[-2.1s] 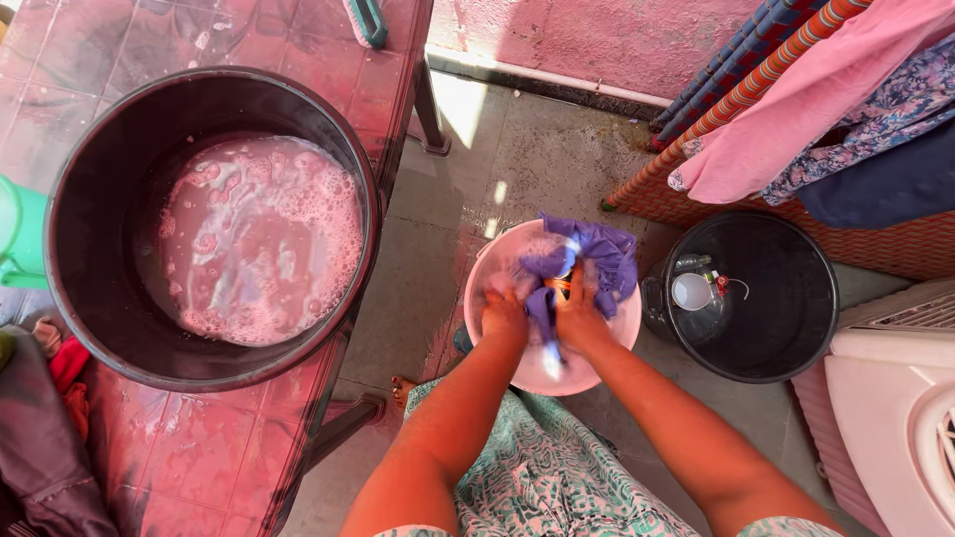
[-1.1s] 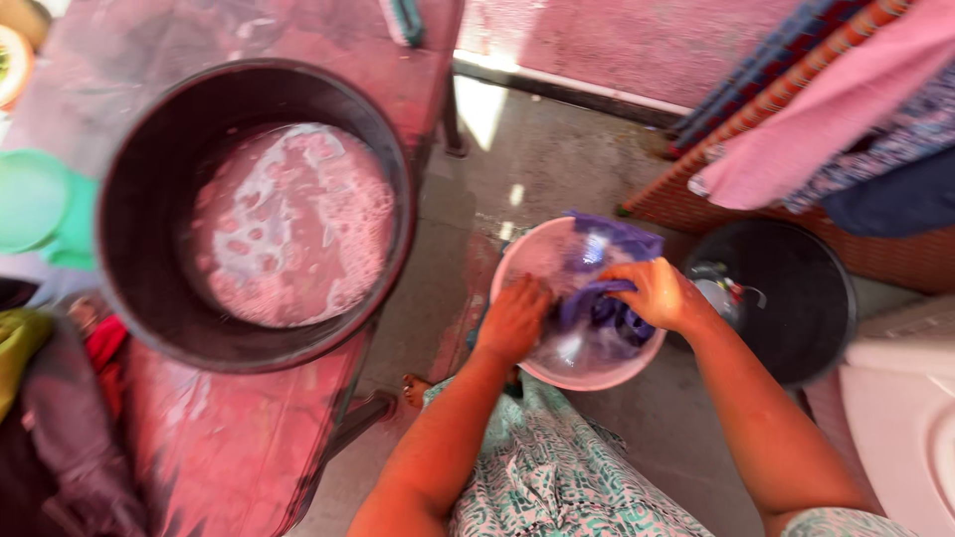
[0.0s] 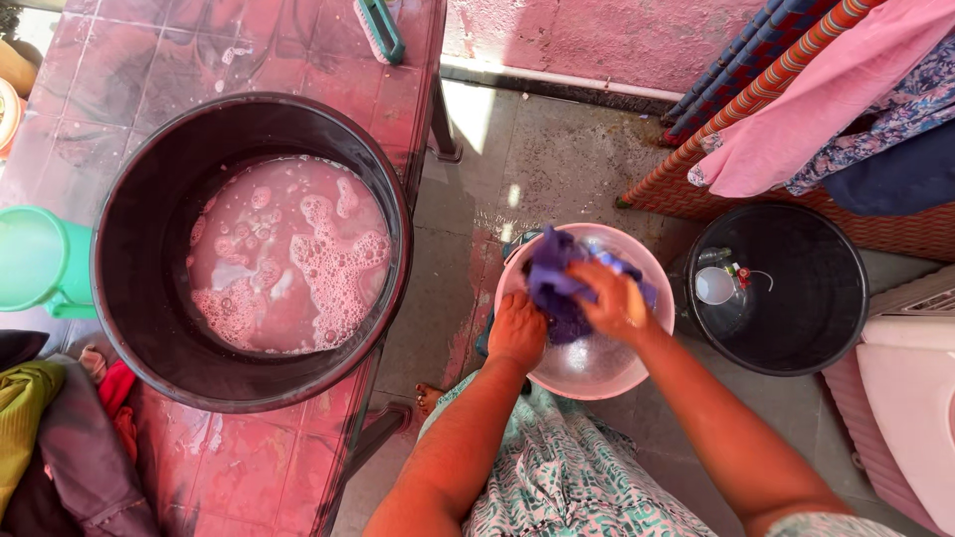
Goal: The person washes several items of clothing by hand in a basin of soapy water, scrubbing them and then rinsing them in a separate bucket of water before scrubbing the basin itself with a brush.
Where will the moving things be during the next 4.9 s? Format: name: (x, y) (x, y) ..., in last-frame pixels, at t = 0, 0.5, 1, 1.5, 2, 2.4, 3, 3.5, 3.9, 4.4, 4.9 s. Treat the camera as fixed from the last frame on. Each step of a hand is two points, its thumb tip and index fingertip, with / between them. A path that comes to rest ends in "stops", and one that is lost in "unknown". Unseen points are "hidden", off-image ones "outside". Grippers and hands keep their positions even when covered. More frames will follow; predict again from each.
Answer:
purple garment: (567, 283) (593, 294) (573, 312) (651, 248) (856, 165) (762, 215) (714, 205) (632, 242) (646, 279) (592, 322) (667, 209)
left hand: (536, 327)/(535, 323) (535, 325)/(536, 320) (564, 342)/(546, 308) (570, 326)/(544, 275) (636, 295)/(612, 248) (583, 209)/(571, 195) (734, 209)/(733, 150) (662, 241)/(635, 186) (692, 236)/(705, 149) (645, 216)/(651, 196) (660, 287)/(583, 185)
right hand: (573, 293)/(571, 268) (562, 334)/(555, 311) (588, 308)/(572, 294) (756, 230)/(729, 196) outside (953, 258)/outside (645, 307)/(681, 182) (584, 250)/(606, 182) (594, 284)/(587, 220) (558, 250)/(574, 209) (608, 233)/(615, 191)

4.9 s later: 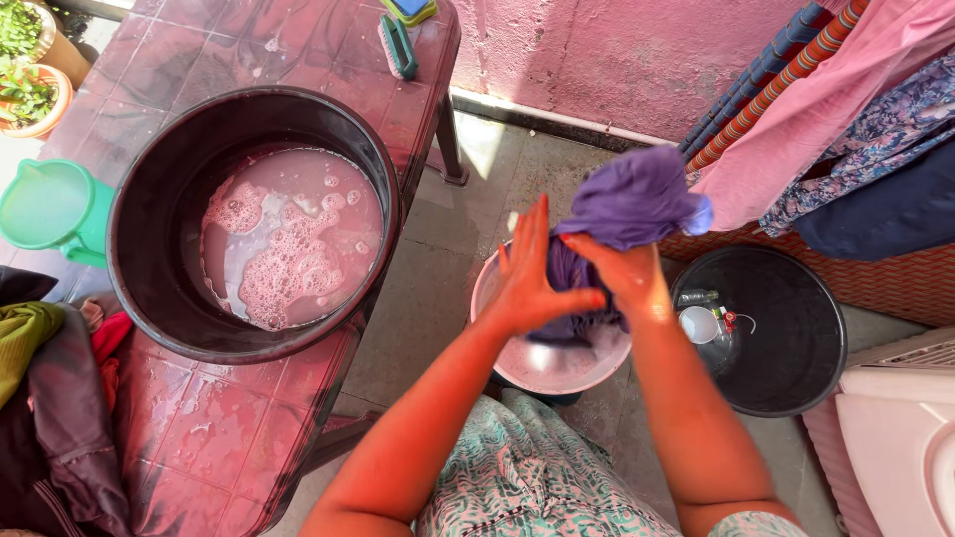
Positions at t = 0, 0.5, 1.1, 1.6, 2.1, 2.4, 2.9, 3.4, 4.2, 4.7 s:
purple garment: (619, 224) (517, 206) (567, 264) (596, 243) (556, 267) (462, 272) (261, 506) outside (156, 482) (156, 482)
left hand: (604, 290)/(543, 191) (574, 244)/(559, 203) (552, 244)/(579, 247) (610, 271)/(616, 276) (566, 274)/(560, 264) (427, 291)/(439, 280) outside outside (229, 391)/(225, 368) (247, 349)/(244, 345)
right hand: (565, 240)/(576, 204) (656, 234)/(646, 218) (637, 236)/(632, 217) (542, 345)/(539, 316) (525, 365)/(525, 343) (592, 300)/(573, 292) (400, 373)/(391, 362) (325, 409)/(319, 401) (507, 374)/(509, 361) (363, 350)/(327, 303)

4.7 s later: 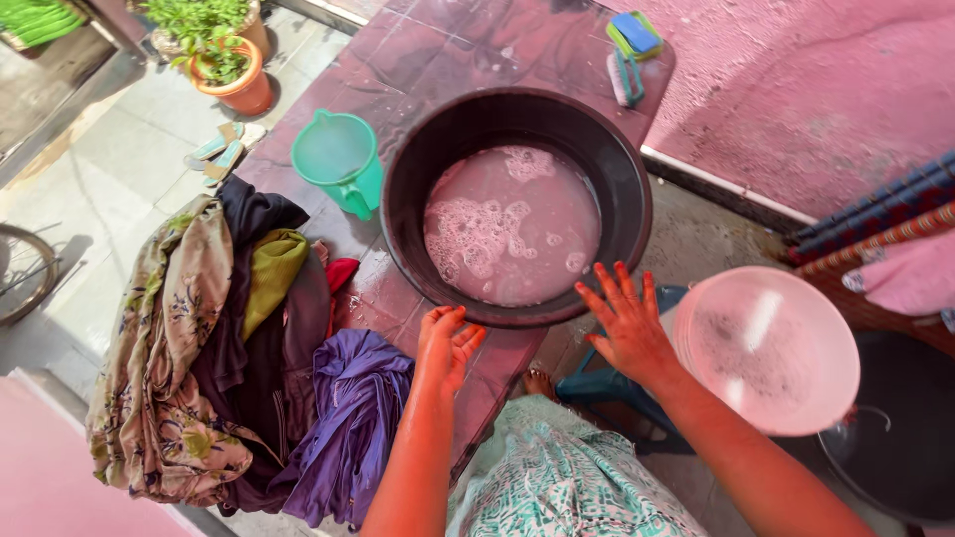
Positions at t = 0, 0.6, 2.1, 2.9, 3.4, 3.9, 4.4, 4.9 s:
wide dark plastic basin: (516, 206) (519, 145) (512, 54) outside outside (513, 107) (523, 119) (523, 119)
left hand: (458, 312)/(449, 309) (450, 210)/(434, 205) (487, 317)/(449, 270) (491, 322)/(451, 274) (489, 322)/(448, 272) (480, 314)/(440, 267) (453, 277)/(422, 262) (363, 193)/(354, 198)
right hand: (589, 339)/(581, 285) (576, 221)/(579, 200) (550, 16)/(585, 14) outside outside (550, 199)/(553, 180) (586, 255)/(587, 226) (574, 236)/(573, 211)

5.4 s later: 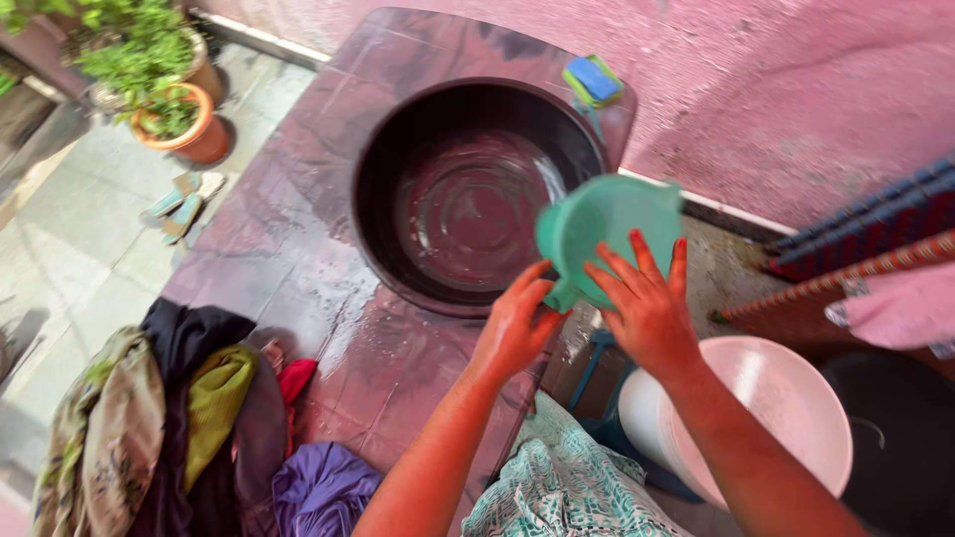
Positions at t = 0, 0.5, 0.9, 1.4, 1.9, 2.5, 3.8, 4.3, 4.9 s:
wide dark plastic basin: (480, 195) (480, 195) (480, 195) (480, 195) (480, 195) (480, 195) (494, 193) (502, 221) (517, 222)
green plastic mug: (609, 239) (752, 413) (746, 430) (724, 420) (759, 397) (586, 276) (297, 280) (301, 268) (301, 268)
left hand: (561, 311)/(554, 277) (506, 329)/(501, 278) (498, 332)/(497, 280) (494, 332)/(492, 282) (520, 319)/(502, 288) (512, 205)/(509, 197) (295, 299)/(253, 299) (431, 287)/(408, 251) (424, 296)/(418, 262)
right hand: (600, 306)/(596, 270) (720, 417)/(725, 401) (678, 420)/(676, 410) (666, 425)/(665, 422) (739, 450)/(723, 431) (597, 266)/(573, 254) (526, 319)/(513, 297) (514, 265)/(525, 228) (441, 306)/(425, 285)

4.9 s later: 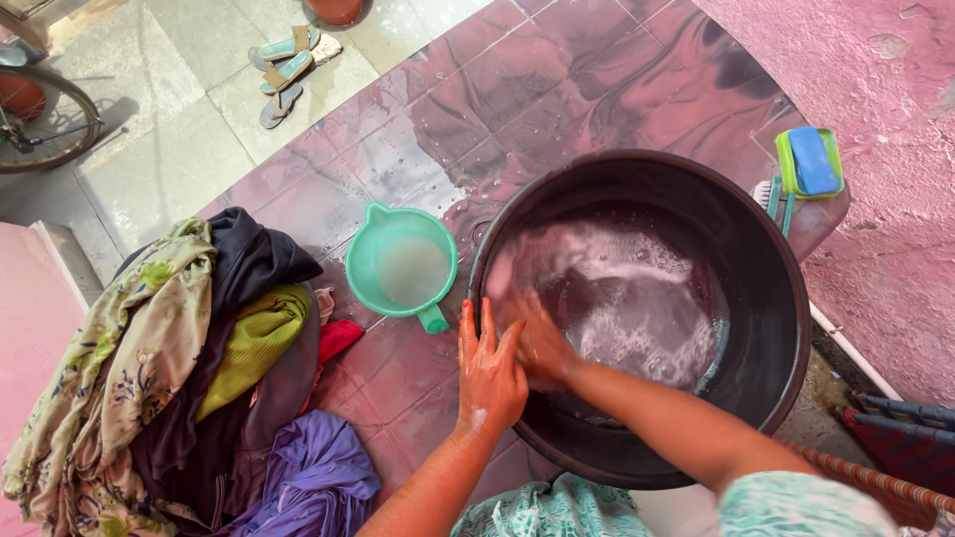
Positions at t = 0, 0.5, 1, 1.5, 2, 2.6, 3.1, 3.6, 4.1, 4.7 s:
wide dark plastic basin: (639, 318) (627, 307) (628, 314) (627, 316) (648, 330) (760, 249) (764, 146) (615, 109) (609, 162) (620, 267)
teal scrub brush: (776, 204) (776, 204) (776, 204) (776, 204) (776, 204) (776, 204) (776, 204) (776, 204) (751, 238) (799, 250)
left hand: (507, 361)/(518, 322) (504, 356)/(517, 327) (519, 357)/(512, 315) (508, 349)/(502, 317) (540, 373)/(527, 339) (640, 284)/(604, 262) (646, 158)/(622, 161) (516, 167)/(532, 159) (480, 250)/(506, 251) (494, 319)/(522, 322)
right hand: (507, 345)/(501, 312) (595, 270)/(587, 229) (563, 252)/(554, 217) (624, 427)/(641, 415) (652, 481)/(633, 445) (799, 379)/(841, 352) (754, 448)/(772, 420) (715, 424)/(725, 397) (731, 257)/(753, 230) (784, 273)/(807, 267)

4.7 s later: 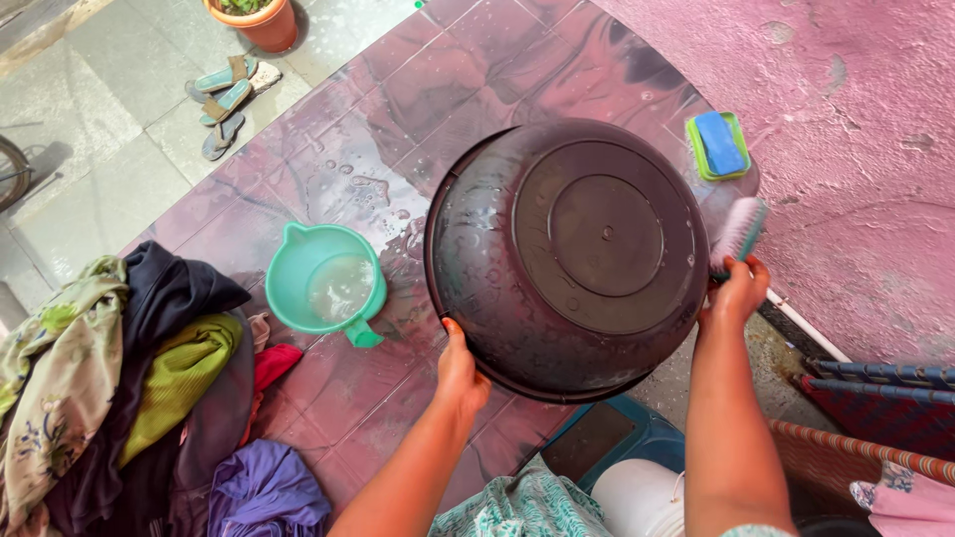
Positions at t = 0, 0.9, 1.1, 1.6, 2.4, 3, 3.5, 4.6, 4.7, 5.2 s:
green plastic mug: (325, 280) (325, 277) (381, 285) (478, 270) (319, 260) (317, 279) stops
teal scrub brush: (737, 236) (585, 264) (587, 260) (589, 253) (584, 248) (534, 265) (549, 186) (536, 131) (497, 131) (428, 213)
left hand: (447, 320)/(478, 322) (373, 290)/(382, 294) (407, 289)/(395, 310) (542, 318)/(512, 319) (337, 282)/(347, 291) (544, 352)/(486, 266) (543, 355)/(480, 259) (553, 350)/(487, 255) (554, 351)/(488, 254) (555, 353)/(498, 255)
right hand: (728, 259)/(748, 252) (585, 293)/(599, 263) (584, 290)/(600, 259) (583, 287)/(598, 251) (578, 280)/(594, 248) (553, 294)/(549, 262) (568, 234)/(555, 201) (546, 164)/(521, 140) (523, 167)/(497, 153) (445, 211)/(446, 206)

